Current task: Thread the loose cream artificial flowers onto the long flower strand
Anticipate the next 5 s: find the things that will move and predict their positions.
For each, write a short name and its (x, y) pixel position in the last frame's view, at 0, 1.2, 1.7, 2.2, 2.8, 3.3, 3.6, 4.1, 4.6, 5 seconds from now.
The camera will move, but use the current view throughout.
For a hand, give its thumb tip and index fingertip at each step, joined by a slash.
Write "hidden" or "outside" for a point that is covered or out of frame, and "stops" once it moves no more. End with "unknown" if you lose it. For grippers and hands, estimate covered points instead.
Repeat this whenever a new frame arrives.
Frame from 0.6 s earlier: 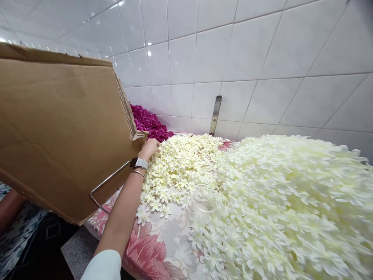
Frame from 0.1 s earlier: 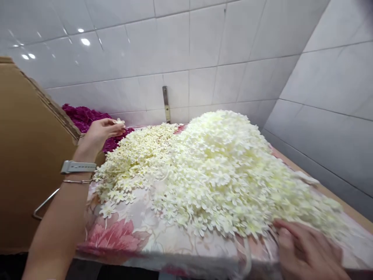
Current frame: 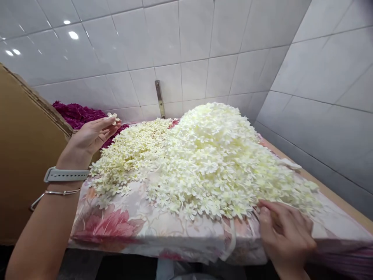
small stack of cream artificial flowers: (114, 118) hidden hidden (256, 206) (208, 120) (201, 120) (202, 122) (201, 117) (217, 124) (220, 126)
right hand: (265, 208)/(259, 205) (291, 247)/(264, 229) unknown

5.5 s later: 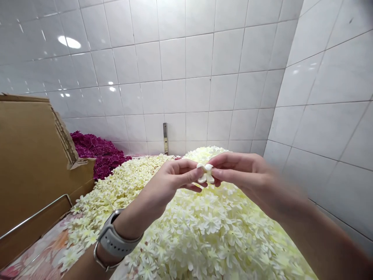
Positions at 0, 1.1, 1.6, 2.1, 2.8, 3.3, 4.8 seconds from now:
small stack of cream artificial flowers: (205, 173) (233, 206) hidden hidden (207, 237) (209, 235) (208, 231)
left hand: (209, 170)/(211, 179) (238, 209)/(238, 212) unknown
right hand: (210, 172)/(206, 174) (229, 155)/(231, 163) (231, 165)/(232, 176) (205, 223)/(207, 235) (210, 242)/(215, 249) (217, 239)/(214, 251) (218, 237)/(212, 239)

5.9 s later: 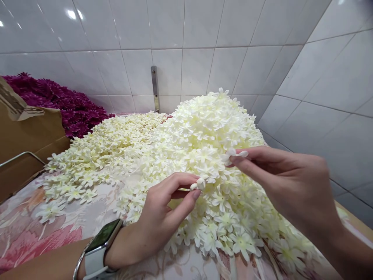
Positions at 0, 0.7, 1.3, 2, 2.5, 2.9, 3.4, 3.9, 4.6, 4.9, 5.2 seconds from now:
small stack of cream artificial flowers: (198, 184) (199, 187) (199, 186) (203, 193) (205, 190) (206, 177) (177, 229) (207, 265) (201, 251) (200, 247) (201, 244)
cream artificial flower: (235, 156) (267, 160) hidden hidden hidden hidden hidden hidden hidden hidden hidden
left hand: (196, 193)/(201, 190) (197, 193)/(202, 192) (195, 194)/(201, 191) (201, 198)/(203, 200) (203, 196)/(209, 196) (207, 182)/(210, 183) (178, 238)/(176, 234) (208, 270)/(203, 266) (201, 261)/(200, 255) (198, 255)/(197, 253) (200, 254)/(198, 249)
right hand: (234, 158)/(231, 163) (245, 166)/(267, 167) (252, 159)/(263, 151) (215, 203)/(221, 208) (218, 189)/(211, 199) (216, 180)/(217, 190) (299, 211)/(301, 208) (293, 258)/(289, 260) (217, 258)/(207, 267) (205, 263)/(203, 252) (219, 257)/(210, 258)

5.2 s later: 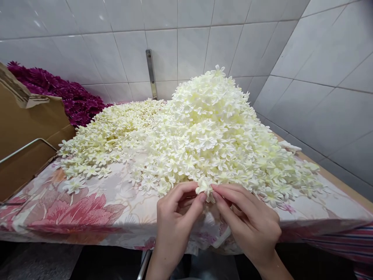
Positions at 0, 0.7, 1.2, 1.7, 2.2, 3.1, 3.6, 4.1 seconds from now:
right hand: (218, 195)/(212, 194) (214, 194)/(211, 191) (256, 184)/(246, 207) (217, 196)/(213, 200) (221, 195)/(216, 196) (214, 194)/(212, 190) (214, 192)/(216, 187) (217, 191)/(220, 189)

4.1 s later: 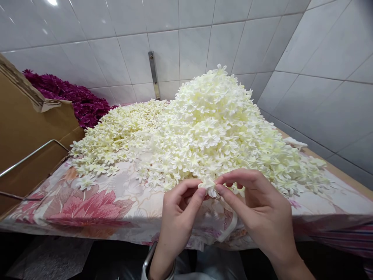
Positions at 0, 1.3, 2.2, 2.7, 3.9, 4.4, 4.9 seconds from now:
small stack of cream artificial flowers: (207, 187) (204, 183) (201, 183) (198, 181) (203, 182) stops
cream artificial flower: hidden hidden hidden hidden (208, 180) (260, 158) hidden
left hand: (205, 188)/(207, 190) (205, 185)/(205, 187) (203, 185)/(199, 188) (196, 179)/(199, 183) (201, 185)/(205, 187) (199, 183)/(203, 187) (200, 182)/(203, 186)
right hand: (221, 186)/(223, 183) (219, 184)/(215, 182) (214, 189)/(212, 188) (216, 176)/(216, 174) (217, 183)/(206, 174) (248, 155)/(263, 152) (246, 160)/(256, 149)

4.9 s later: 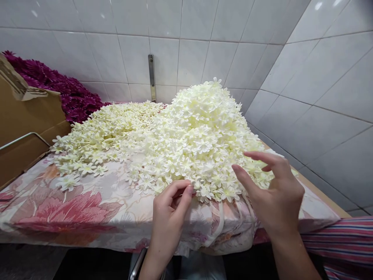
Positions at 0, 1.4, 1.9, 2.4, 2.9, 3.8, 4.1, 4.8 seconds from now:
cream artificial flower: hidden (219, 168) (214, 159) (217, 161) (221, 158) hidden hidden hidden
left hand: (192, 186)/(194, 191) (197, 192)/(194, 195) (196, 191)/(194, 195) (197, 191)/(195, 194) (196, 191)/(195, 196) (195, 191)/(196, 196) (193, 188)/(194, 192) (193, 191)/(192, 196)
right hand: (235, 167)/(244, 158) (218, 174)/(219, 166) (212, 161)/(209, 159) (202, 160)/(213, 155) (207, 163)/(214, 153) (205, 191)/(206, 189) (220, 171)/(223, 165) (201, 191)/(203, 190)

